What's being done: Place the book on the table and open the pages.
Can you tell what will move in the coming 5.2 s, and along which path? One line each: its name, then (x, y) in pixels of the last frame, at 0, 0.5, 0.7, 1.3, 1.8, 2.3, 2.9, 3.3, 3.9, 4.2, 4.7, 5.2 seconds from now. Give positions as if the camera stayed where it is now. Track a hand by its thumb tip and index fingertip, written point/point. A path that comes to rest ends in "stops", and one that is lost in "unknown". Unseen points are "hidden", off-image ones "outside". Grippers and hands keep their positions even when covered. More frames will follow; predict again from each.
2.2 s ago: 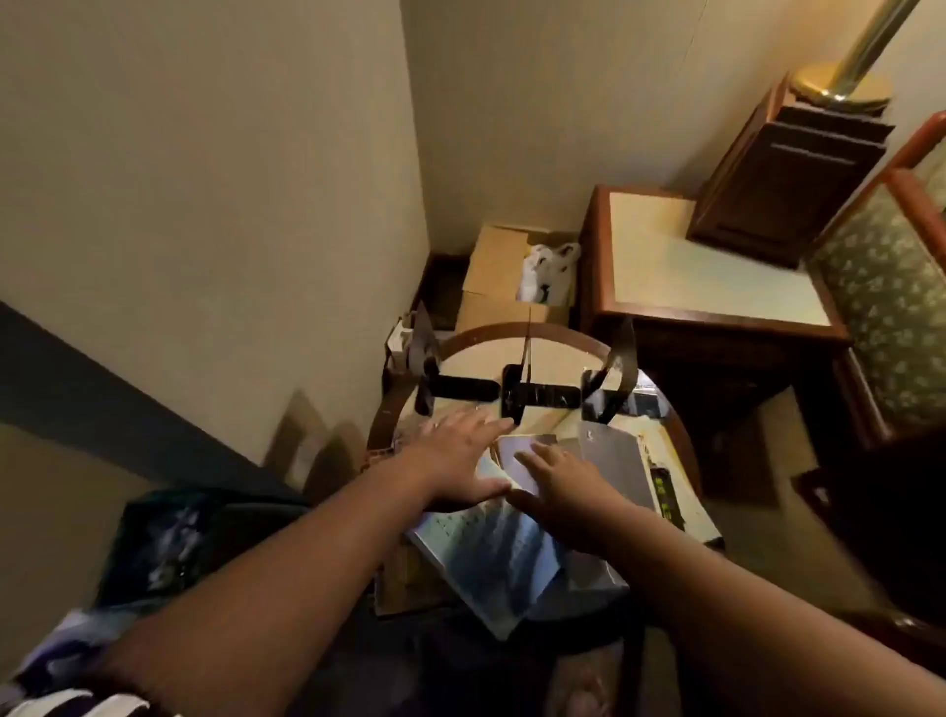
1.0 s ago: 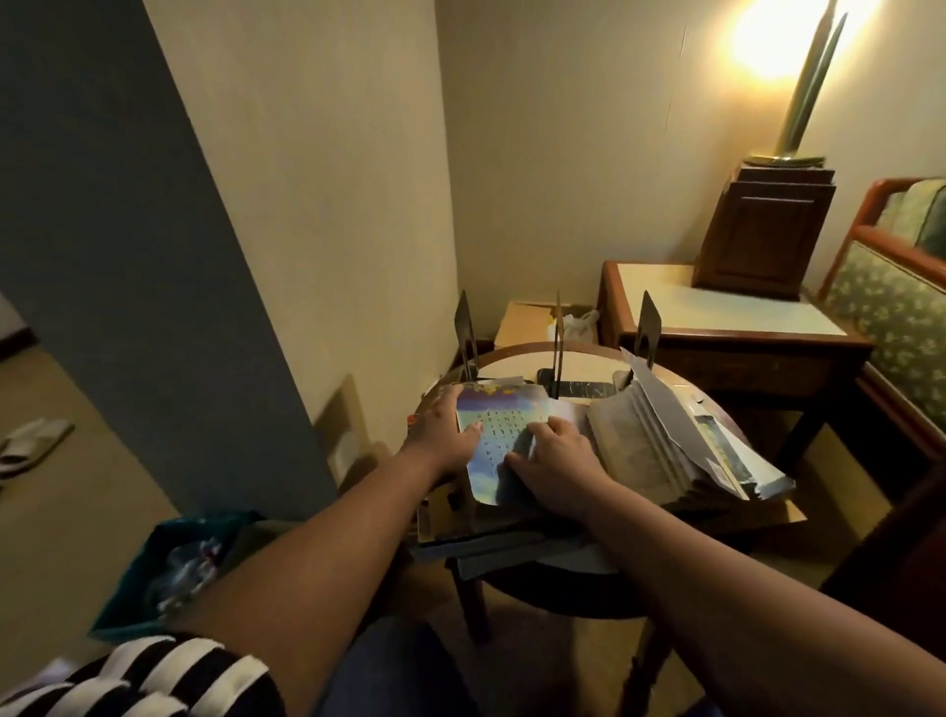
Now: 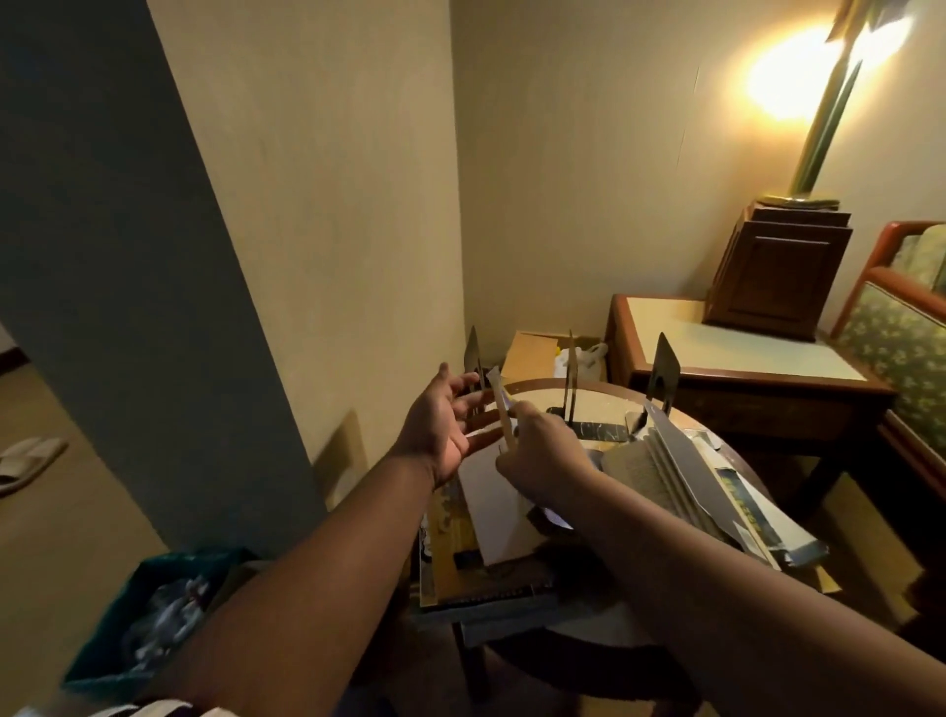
blue illustrated paperback book: (510, 476) (550, 469) (559, 471) (516, 472) (509, 478) (494, 485) (499, 481) (511, 480) (502, 475) (498, 478) stops
left hand: (450, 369)/(482, 381) (538, 430)/(539, 406) (527, 475)/(510, 437) (479, 463)/(467, 435) (473, 461)/(449, 425) (459, 472)/(449, 448) (446, 453)/(454, 433) (494, 446)/(499, 426) (553, 501)/(543, 458) (546, 494)/(537, 447) (534, 509)/(534, 451) (537, 508)/(536, 458)
right hand: (503, 459)/(504, 424) (573, 424)/(576, 397) (595, 434)/(607, 392) (560, 438)/(563, 395) (595, 470)/(583, 466) (557, 477)/(538, 449) (473, 469)/(497, 433) (537, 433)/(535, 418) (563, 491)/(567, 470) (560, 529)/(560, 485) (528, 447)/(533, 429) (568, 547)/(555, 503)

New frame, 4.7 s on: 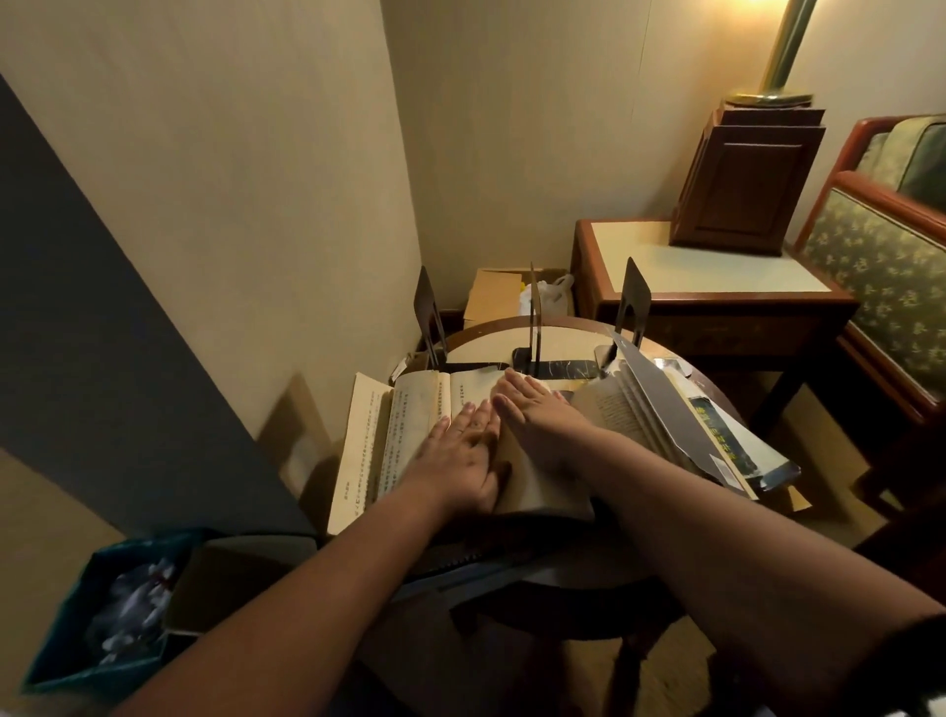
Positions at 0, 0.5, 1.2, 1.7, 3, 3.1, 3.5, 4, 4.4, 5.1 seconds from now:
left hand: (502, 464)/(498, 402) (505, 463)/(501, 409) (467, 468)/(433, 399) (393, 423)/(381, 376) (498, 443)/(499, 402) (500, 445)/(498, 401) (497, 457)/(504, 405) (496, 447)/(498, 402) (496, 450)/(501, 404) (400, 459)/(347, 410)
right hand: (491, 399)/(497, 378) (538, 513)/(523, 458) (496, 443)/(504, 400) (492, 450)/(500, 402) (529, 471)/(528, 434) (534, 521)/(534, 451) (496, 433)/(504, 396) (504, 500)/(508, 441) (496, 457)/(504, 411) (486, 456)/(498, 402)

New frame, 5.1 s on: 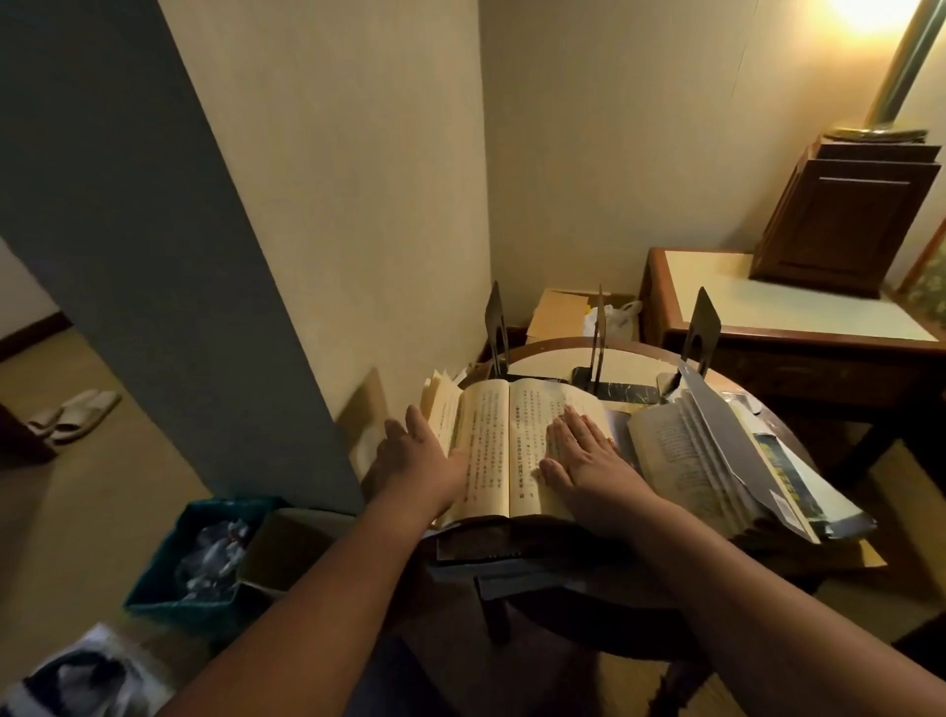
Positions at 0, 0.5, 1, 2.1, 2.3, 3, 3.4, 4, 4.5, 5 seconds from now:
blue illustrated paperback book: (510, 451) (515, 448) (548, 451) (536, 454) (532, 453) (526, 458) (528, 456) (511, 455) (510, 442) (568, 444)
left hand: (460, 452)/(417, 402) (466, 405)/(463, 380) (533, 364)/(548, 358) (567, 495)/(572, 437) (564, 496)/(572, 438) (564, 499)/(569, 440) (569, 504)/(569, 439) (458, 464)/(438, 441) (450, 370)/(407, 330) (553, 402)/(560, 394)
right hand: (538, 459)/(555, 412) (540, 462)/(552, 416) (567, 387)/(577, 357) (597, 527)/(578, 467) (575, 459)/(574, 428) (599, 536)/(583, 490) (563, 495)/(571, 447) (536, 471)/(551, 421) (539, 458)/(548, 414) (580, 403)/(590, 392)

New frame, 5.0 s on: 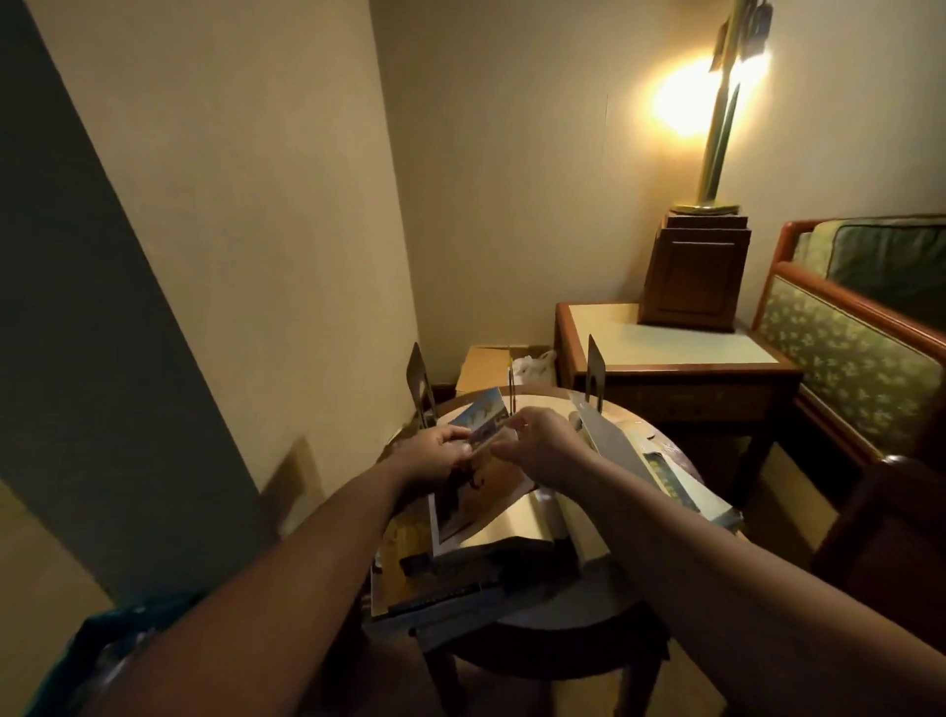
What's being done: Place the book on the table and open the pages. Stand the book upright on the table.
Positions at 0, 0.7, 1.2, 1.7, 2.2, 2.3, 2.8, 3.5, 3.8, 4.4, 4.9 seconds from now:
blue illustrated paperback book: (483, 480) (462, 488) (448, 486) (442, 477) (413, 357) (422, 349) (434, 380) (445, 387) (448, 380) stops
gray paperback book: (609, 458) (609, 458) (609, 458) (609, 458) (609, 458) (609, 458) (609, 458) (609, 458) (609, 458) (616, 482) (603, 489)
left hand: (469, 445)/(476, 438) (433, 506)/(432, 485) (416, 460)/(406, 450) (409, 461)/(409, 428) (387, 330)/(397, 299) (396, 322)/(407, 293) (432, 361)/(428, 334) (441, 382)/(435, 355) (462, 432)/(465, 394) (477, 489)/(479, 469) (477, 490)/(479, 473)
right hand: (490, 443)/(499, 432) (456, 502)/(469, 454) (443, 485)/(440, 443) (439, 485)/(431, 435) (427, 534)/(429, 478) (427, 534)/(427, 480) (444, 545)/(444, 518) (442, 532)/(430, 476) (447, 504)/(449, 461) (633, 428)/(629, 428) (604, 467)/(619, 454)

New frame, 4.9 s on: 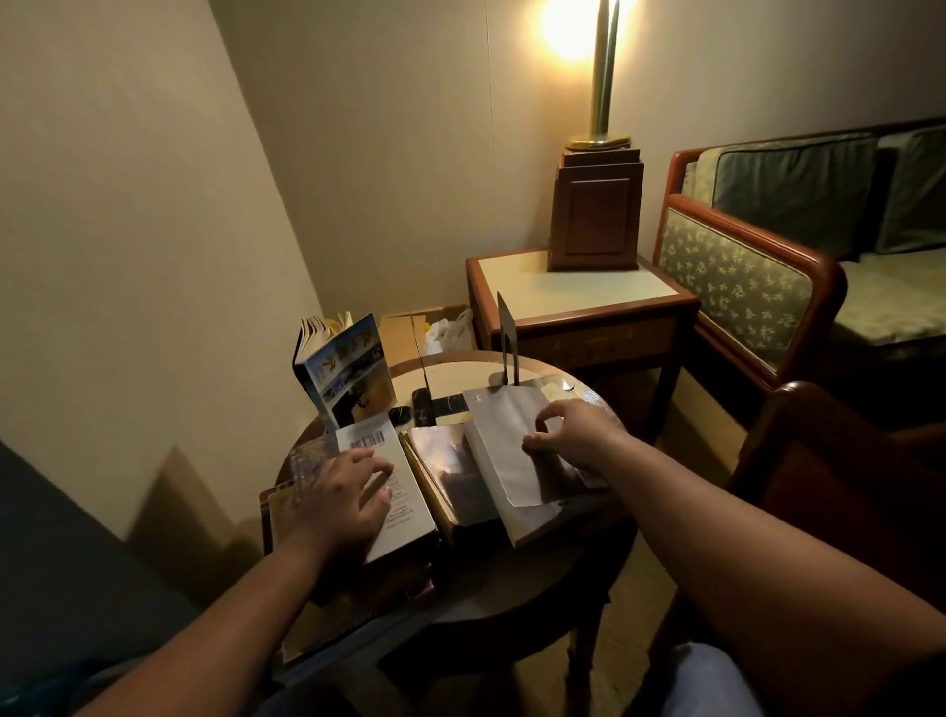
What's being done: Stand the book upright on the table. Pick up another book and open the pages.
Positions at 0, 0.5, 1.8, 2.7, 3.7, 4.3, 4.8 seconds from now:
gray paperback book: (525, 458) (524, 461) (314, 487) (329, 510) (353, 509) (347, 522) (354, 510)
left hand: (388, 489)/(391, 467) (389, 490)/(391, 468) (223, 468)/(222, 456) (288, 432)/(308, 416) (304, 497)/(284, 465) (318, 468)/(326, 447) (300, 470)/(313, 448)
right hand: (523, 436)/(537, 417) (511, 446)/(532, 400) (309, 469)/(337, 414) (346, 413)/(341, 408) (395, 506)/(385, 477) (336, 460)/(348, 440) (385, 475)/(375, 446)

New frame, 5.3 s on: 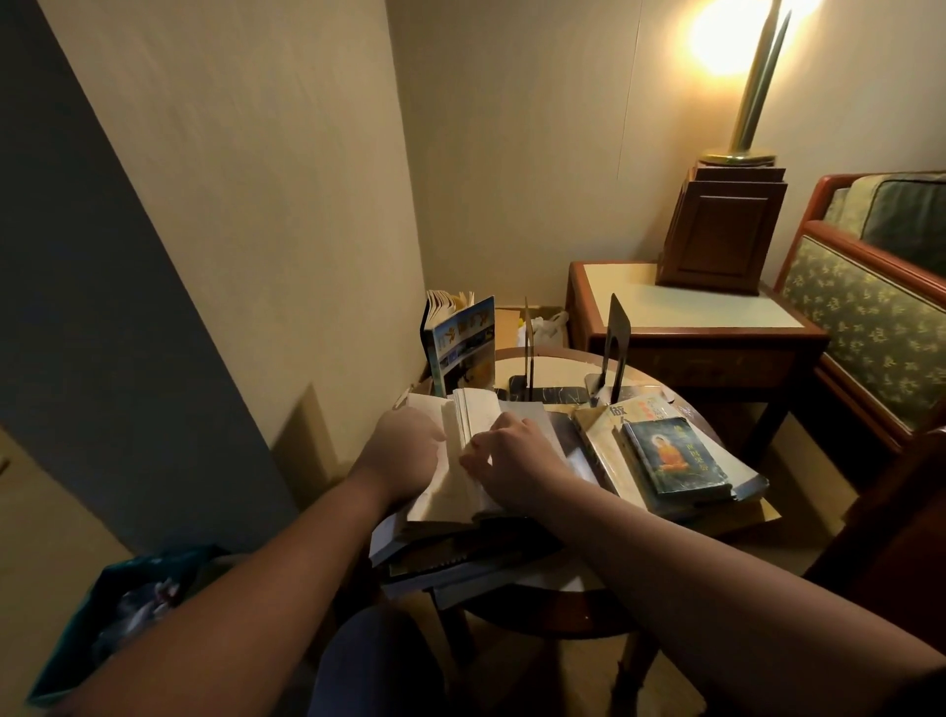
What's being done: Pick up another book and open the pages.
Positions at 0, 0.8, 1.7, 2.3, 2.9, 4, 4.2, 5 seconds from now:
gray paperback book: (461, 466) (482, 461) (482, 462) (484, 461) (477, 463) (466, 472) stops
left hand: (431, 446)/(441, 438) (507, 472)/(494, 414) (507, 497)/(495, 414) (506, 499)/(496, 416) (506, 490)/(494, 414) (429, 426)/(439, 410) (450, 432)/(456, 418) (436, 438)/(450, 414)
right hand: (466, 457)/(473, 453) (547, 447)/(550, 413) (503, 448)/(501, 425) (516, 536)/(511, 493) (495, 443)/(506, 410) (493, 455)/(510, 422) (493, 434)/(498, 408) (482, 438)/(483, 426)

